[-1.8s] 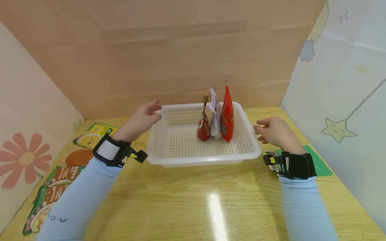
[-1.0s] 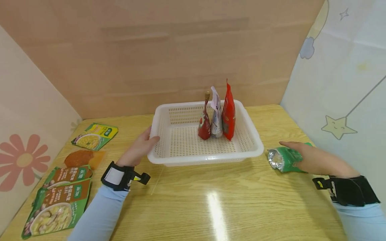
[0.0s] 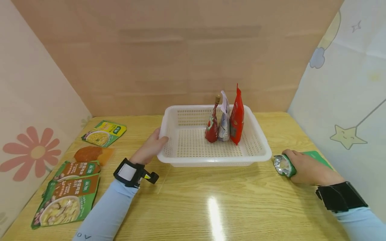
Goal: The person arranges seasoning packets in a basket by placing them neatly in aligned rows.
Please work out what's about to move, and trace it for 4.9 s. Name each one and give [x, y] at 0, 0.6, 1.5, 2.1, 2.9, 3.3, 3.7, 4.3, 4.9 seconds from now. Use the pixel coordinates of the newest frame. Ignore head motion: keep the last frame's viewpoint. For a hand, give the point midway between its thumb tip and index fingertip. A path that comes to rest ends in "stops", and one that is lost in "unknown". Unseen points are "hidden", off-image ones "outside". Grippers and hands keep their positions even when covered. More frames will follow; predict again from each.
green salt pouch: [300, 163] [302, 150] [282, 108] [230, 127] [198, 127] [188, 121] [196, 124] [197, 129] [186, 135]
left hand: [171, 130] [171, 130] [166, 127] [185, 128] [203, 143] [199, 139] [204, 146] [197, 138] [179, 127]
right hand: [293, 168] [299, 156] [271, 126] [224, 143] [228, 127] [209, 151] [200, 159] [217, 144] [217, 144]

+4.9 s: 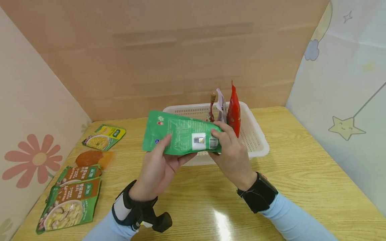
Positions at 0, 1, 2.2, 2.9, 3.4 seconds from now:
green salt pouch: [181, 135] [167, 121] [192, 116] [199, 120] hidden
left hand: [174, 127] [160, 113] [192, 104] [205, 120] unknown
right hand: [213, 142] [258, 116] [259, 127] [259, 127] unknown

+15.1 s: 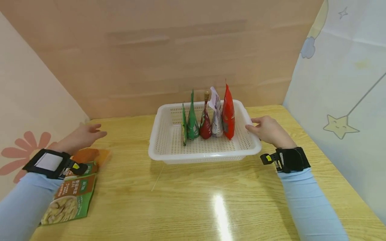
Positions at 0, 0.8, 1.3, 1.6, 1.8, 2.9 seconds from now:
brown and green mushroom soup packet: [81, 171] [75, 173] [75, 171] [84, 149] [90, 135] [157, 107]
brown and green mushroom soup packet: [68, 200] [68, 200] [70, 209] [71, 214] stops
left hand: [104, 129] [78, 172] [75, 169] [82, 147] [90, 134] [165, 106]
right hand: [251, 125] [251, 125] [251, 126] [251, 125] [251, 125] [255, 118]

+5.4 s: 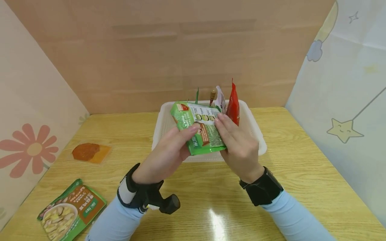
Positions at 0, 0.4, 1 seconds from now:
brown and green mushroom soup packet: [198, 127] [195, 128] [176, 116]
left hand: [203, 119] [199, 124] [173, 110]
right hand: [219, 127] [212, 134] [205, 135]

